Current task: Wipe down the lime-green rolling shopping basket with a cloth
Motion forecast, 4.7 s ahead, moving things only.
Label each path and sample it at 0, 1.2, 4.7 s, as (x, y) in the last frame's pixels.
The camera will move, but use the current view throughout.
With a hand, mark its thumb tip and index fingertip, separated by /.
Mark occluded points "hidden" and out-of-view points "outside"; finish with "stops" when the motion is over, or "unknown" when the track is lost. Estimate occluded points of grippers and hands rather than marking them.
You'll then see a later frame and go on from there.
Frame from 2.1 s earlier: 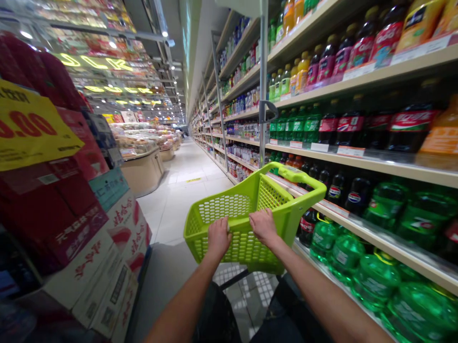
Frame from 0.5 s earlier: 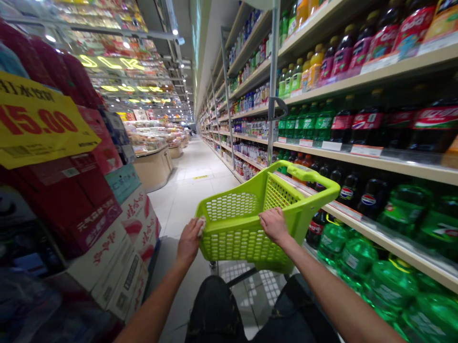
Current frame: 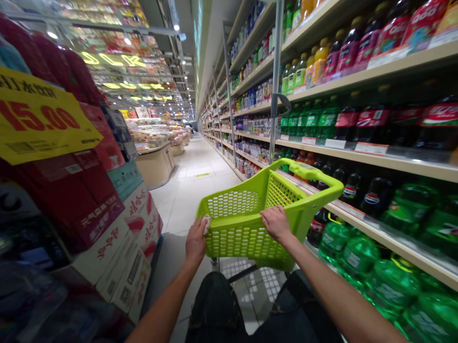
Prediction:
crumpled white wiping cloth: (206, 223) (207, 220) (332, 186)
right hand: (262, 216)/(260, 215) (261, 216)/(260, 216) (330, 193)/(326, 189)

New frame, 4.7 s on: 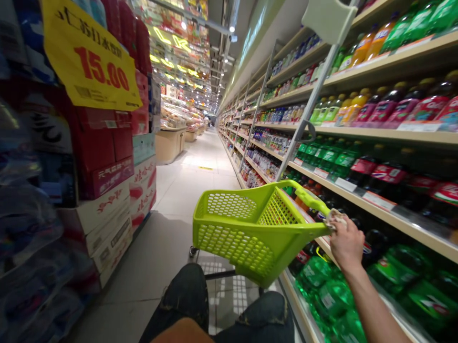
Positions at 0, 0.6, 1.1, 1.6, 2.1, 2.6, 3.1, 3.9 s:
lime-green rolling shopping basket: (254, 229) (250, 228) (255, 223) (257, 224) (256, 220) (256, 213) (257, 205) (260, 199)
crumpled white wiping cloth: (334, 220) (318, 217) (292, 216) (298, 217) (333, 217) (299, 211) (270, 209) (253, 210)
right hand: (331, 226)/(328, 222) (315, 226)/(316, 221) (302, 227)/(293, 218) (301, 225)/(295, 219) (325, 225)/(318, 217) (303, 222)/(296, 213) (280, 217)/(273, 210) (261, 218)/(253, 210)

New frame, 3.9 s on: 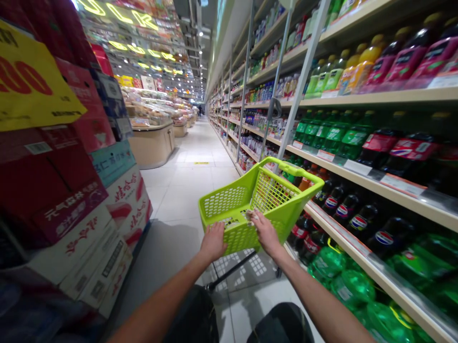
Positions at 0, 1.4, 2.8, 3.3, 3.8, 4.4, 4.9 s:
lime-green rolling shopping basket: (256, 207) (251, 213) (246, 206) (246, 206) (249, 204) (248, 202) (246, 202)
crumpled white wiping cloth: (250, 216) (261, 249) (247, 234) (269, 240) (270, 240) (271, 239) (262, 242)
left hand: (223, 243)/(223, 223) (230, 249)/(229, 236) (242, 230)/(241, 228) (263, 250)/(268, 245) (242, 259)/(250, 243) (228, 248)/(232, 230) (228, 247)/(231, 229)
right hand: (262, 225)/(251, 216) (271, 264)/(258, 251) unknown

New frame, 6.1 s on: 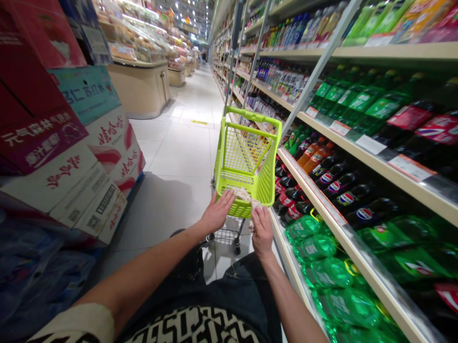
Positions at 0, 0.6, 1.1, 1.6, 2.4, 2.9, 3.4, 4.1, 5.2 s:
crumpled white wiping cloth: (255, 209) (260, 215) (250, 203) (246, 198) (240, 197) (242, 200) (245, 199) stops
left hand: (223, 212)/(235, 198) (225, 213)/(238, 198) (224, 213)/(235, 198) (223, 213)/(232, 197) (222, 213)/(230, 196) (221, 213)/(229, 196) (218, 210)/(224, 192) (217, 209)/(224, 192) (213, 206)/(221, 190)
right hand: (254, 225)/(248, 214) (264, 227)/(258, 212) (256, 217)/(248, 201) (252, 213)/(244, 200) (247, 212)/(239, 199) (245, 210)/(241, 197) (249, 211)/(243, 198) (253, 209)/(248, 196) (245, 210)/(240, 196)

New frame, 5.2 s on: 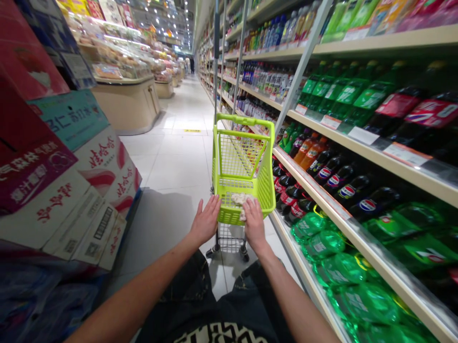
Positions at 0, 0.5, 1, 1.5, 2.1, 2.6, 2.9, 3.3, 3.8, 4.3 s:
lime-green rolling shopping basket: (243, 171) (242, 170) (233, 168) (221, 168) (217, 171) (211, 169) (206, 169) (203, 168) stops
crumpled white wiping cloth: (247, 204) (262, 205) (244, 211) (262, 202) (238, 184) (236, 178) (189, 169) (181, 167) (227, 176) (233, 176)
left hand: (215, 218)/(221, 200) (225, 213)/(228, 206) (232, 209)/(240, 193) (221, 198)/(228, 180) (214, 195)/(220, 176) (196, 190)/(199, 168) (179, 186)/(183, 165) (172, 185)/(174, 163) (188, 183)/(196, 167) (203, 184)/(210, 170)
right hand: (248, 217)/(240, 204) (263, 215)/(259, 201) (249, 221)/(246, 205) (260, 210)/(257, 197) (242, 193)/(237, 183) (234, 184)/(230, 173) (196, 179)/(187, 167) (191, 178)/(183, 166) (226, 179)/(221, 171) (236, 185)/(229, 177)

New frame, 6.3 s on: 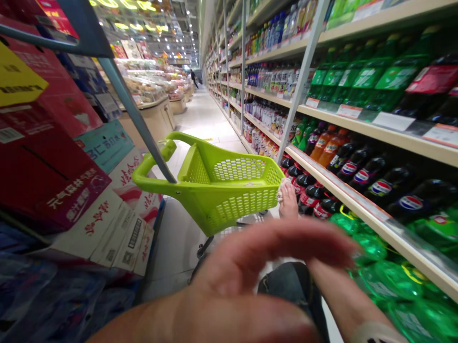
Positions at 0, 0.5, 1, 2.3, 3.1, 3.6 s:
lime-green rolling shopping basket: (218, 182) (216, 181) (229, 184) (208, 174) (213, 176) (216, 179)
crumpled white wiping cloth: (283, 188) (276, 198) (275, 202) (207, 189) (191, 205) (205, 190)
right hand: (283, 200)/(279, 187) (278, 206)/(272, 195) (278, 207)/(271, 195) (212, 204)/(201, 195) (192, 212)/(183, 207) (211, 203)/(199, 196)

